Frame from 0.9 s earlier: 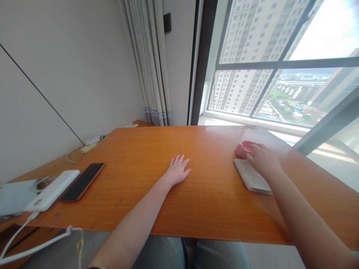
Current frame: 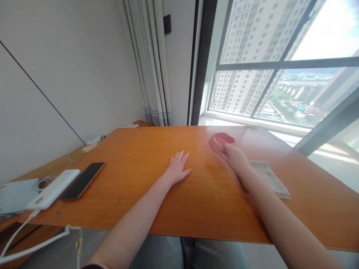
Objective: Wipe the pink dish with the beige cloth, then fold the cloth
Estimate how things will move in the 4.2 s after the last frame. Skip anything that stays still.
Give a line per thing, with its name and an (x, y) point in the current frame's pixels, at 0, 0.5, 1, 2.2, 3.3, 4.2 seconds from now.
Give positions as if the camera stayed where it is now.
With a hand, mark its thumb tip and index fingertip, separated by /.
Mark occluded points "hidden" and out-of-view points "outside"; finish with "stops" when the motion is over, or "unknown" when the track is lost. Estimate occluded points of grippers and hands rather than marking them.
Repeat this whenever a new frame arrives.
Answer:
pink dish: (222, 143) (186, 152) (129, 149) (125, 152) stops
beige cloth: (268, 179) (268, 179) (268, 179) (268, 179) (261, 179) (125, 175)
left hand: (192, 171)/(189, 154) (191, 165)/(185, 161) (137, 156)/(131, 154) (98, 175)/(82, 168) (195, 180)/(198, 180) (112, 183)/(120, 176)
right hand: (218, 152)/(222, 153) (196, 167)/(193, 158) (193, 173)/(186, 165) (193, 173)/(186, 164) (237, 168)/(238, 167) (203, 162)/(202, 162)

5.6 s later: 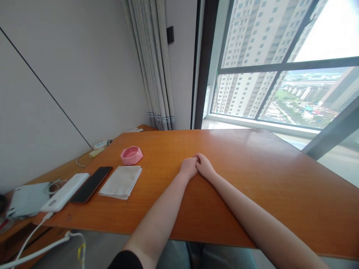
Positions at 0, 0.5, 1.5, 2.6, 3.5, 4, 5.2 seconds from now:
pink dish: (131, 155) (131, 155) (153, 154) (192, 162) (190, 167) hidden (186, 152)
beige cloth: (122, 182) (122, 182) (122, 182) (127, 180) (198, 151) (192, 161) (190, 161)
left hand: (198, 163)/(200, 162) (197, 165)/(200, 164) (159, 159)/(156, 158) (116, 173)/(118, 171) (191, 142)/(188, 143) unknown
right hand: (197, 161)/(192, 159) (197, 162)/(192, 160) (196, 158)/(195, 156) (200, 157)/(197, 153) (204, 146)/(195, 147) (195, 168)/(191, 167) (189, 164)/(190, 168)

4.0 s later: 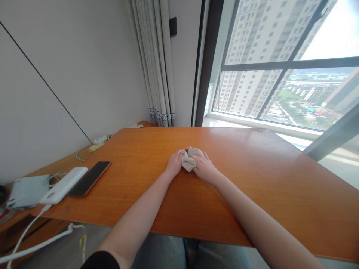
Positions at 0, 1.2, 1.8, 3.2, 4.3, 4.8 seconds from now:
right hand: (193, 165)/(189, 165) (188, 162)/(189, 166) stops

